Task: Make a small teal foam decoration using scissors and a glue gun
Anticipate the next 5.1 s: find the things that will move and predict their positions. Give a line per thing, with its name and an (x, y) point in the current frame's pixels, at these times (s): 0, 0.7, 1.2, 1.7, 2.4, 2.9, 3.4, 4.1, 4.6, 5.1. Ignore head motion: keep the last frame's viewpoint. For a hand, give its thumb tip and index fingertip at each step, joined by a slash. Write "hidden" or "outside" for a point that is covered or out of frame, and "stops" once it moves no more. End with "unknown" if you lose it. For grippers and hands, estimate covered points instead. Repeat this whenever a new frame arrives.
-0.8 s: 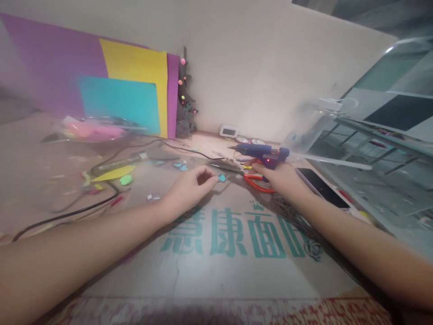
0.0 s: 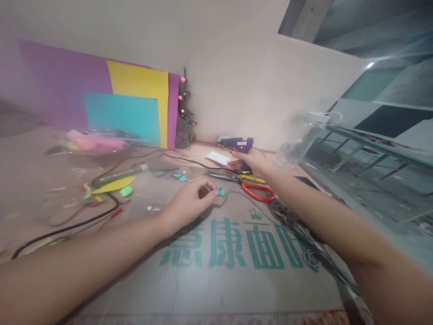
dark blue glue gun: (238, 144) (265, 184) (259, 198) (258, 196) (258, 197) (258, 196) (258, 196) (258, 197) (261, 195) (295, 148)
right hand: (229, 151)/(232, 151) (253, 189)/(251, 188) (246, 205)/(253, 206) (245, 201)/(249, 199) (245, 201)/(248, 197) (245, 201)/(248, 197) (245, 202)/(247, 198) (245, 202)/(247, 198) (249, 199)/(253, 200) (287, 147)/(270, 153)

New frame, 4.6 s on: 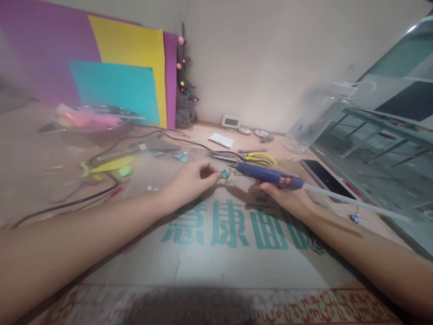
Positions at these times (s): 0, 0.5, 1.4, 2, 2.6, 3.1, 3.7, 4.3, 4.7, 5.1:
dark blue glue gun: (270, 176) (317, 119) (238, 130) (243, 131) stops
small teal foam piece: (224, 174) (226, 175) (225, 175) (224, 163) (226, 173) (222, 189) (229, 180) stops
left hand: (222, 175)/(217, 180) (223, 175)/(217, 181) (223, 174)/(217, 180) (220, 164)/(215, 169) (228, 180)/(220, 184) (225, 180)/(228, 185) (226, 176)/(222, 179) (227, 178)/(227, 185) (228, 181)/(227, 189) (227, 179)/(223, 190)
right hand: (255, 180)/(259, 182) (306, 119)/(282, 130) (247, 137)/(250, 134) (231, 175)/(227, 173) (229, 176)/(229, 178) (225, 192)/(227, 194) (232, 180)/(236, 186) (234, 177)/(240, 183) (233, 179)/(238, 185) (233, 177)/(235, 182)

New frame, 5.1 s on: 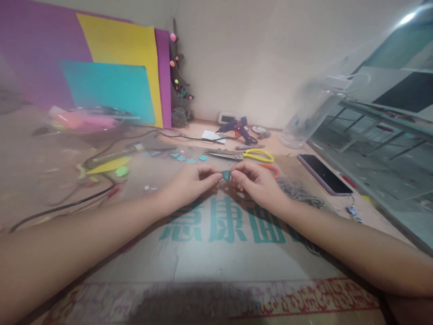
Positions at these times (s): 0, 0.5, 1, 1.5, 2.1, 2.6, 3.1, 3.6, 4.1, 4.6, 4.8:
left hand: (223, 176)/(220, 187) (224, 175)/(226, 172) (225, 175)/(224, 178) (222, 177)/(222, 176) (222, 179)/(220, 180) (225, 181)/(222, 183) (224, 171)/(223, 171) (223, 171)/(221, 178) (222, 176)/(219, 182) (223, 176)/(219, 182) (223, 172)/(220, 179)
right hand: (230, 174)/(232, 179) (231, 174)/(234, 178) (230, 176)/(233, 180) (229, 179)/(231, 181) (227, 182)/(228, 183) (225, 183)/(227, 187) (227, 181)/(227, 184) (230, 176)/(231, 179) (228, 180)/(229, 183) stops

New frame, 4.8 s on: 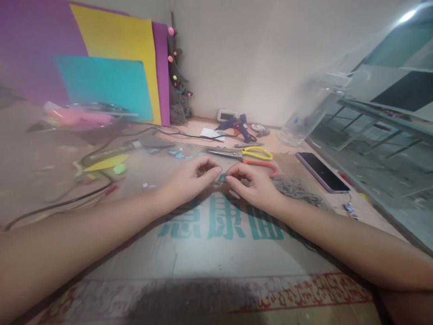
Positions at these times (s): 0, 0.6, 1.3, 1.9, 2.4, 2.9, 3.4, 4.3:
left hand: (222, 170)/(219, 176) (222, 172)/(219, 179) (222, 169)/(218, 182) (221, 177)/(220, 183) (218, 163)/(209, 177) (219, 165)/(212, 174) (222, 173)/(218, 180) (222, 172)/(219, 182)

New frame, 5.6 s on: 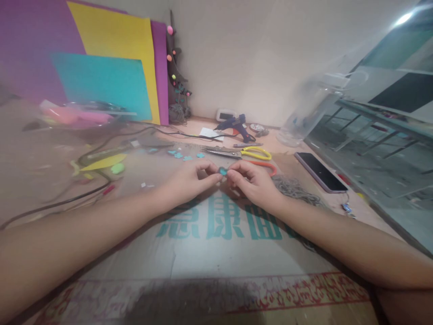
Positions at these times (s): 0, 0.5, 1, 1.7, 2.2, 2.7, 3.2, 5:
small teal foam piece: (223, 171) (224, 172) (225, 172) (225, 170) (222, 171) (220, 168) (218, 166) (181, 115)
scissors with yellow and orange handles: (242, 155) (242, 155) (242, 155) (242, 155) (242, 155) (242, 155) (247, 158) (266, 168)
gray-brown twine: (292, 189) (292, 189) (292, 189) (292, 189) (292, 189) (292, 189) (292, 189) (294, 225)
left hand: (221, 176)/(217, 182) (221, 171)/(218, 178) (223, 174)/(218, 177) (221, 168)/(218, 176) (222, 176)/(217, 181) (220, 171)/(216, 175) (218, 165)/(213, 172) (183, 111)/(179, 123)
right hand: (227, 173)/(230, 180) (227, 173)/(230, 181) (227, 172)/(231, 181) (227, 173)/(230, 179) (227, 173)/(227, 177) (254, 163)/(246, 151) (257, 166)/(246, 152) (265, 183)/(248, 166)

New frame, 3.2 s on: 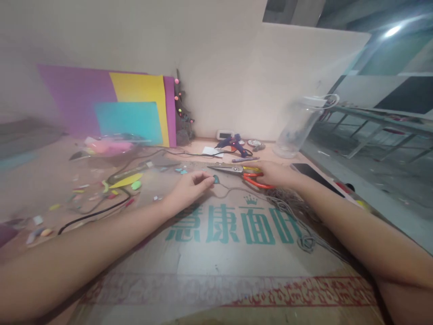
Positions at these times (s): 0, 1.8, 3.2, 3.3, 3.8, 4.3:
small teal foam piece: (216, 180) (185, 141) hidden hidden hidden hidden
scissors with yellow and orange handles: (244, 172) (247, 180) (239, 172) stops
gray-brown twine: (285, 200) (282, 229) (275, 227) stops
left hand: (215, 179)/(212, 185) (186, 139)/(184, 147) (207, 163)/(203, 168) (207, 164)/(204, 168) stops
right hand: (253, 178)/(243, 166) (251, 192)/(236, 179) (235, 182)/(235, 165) stops

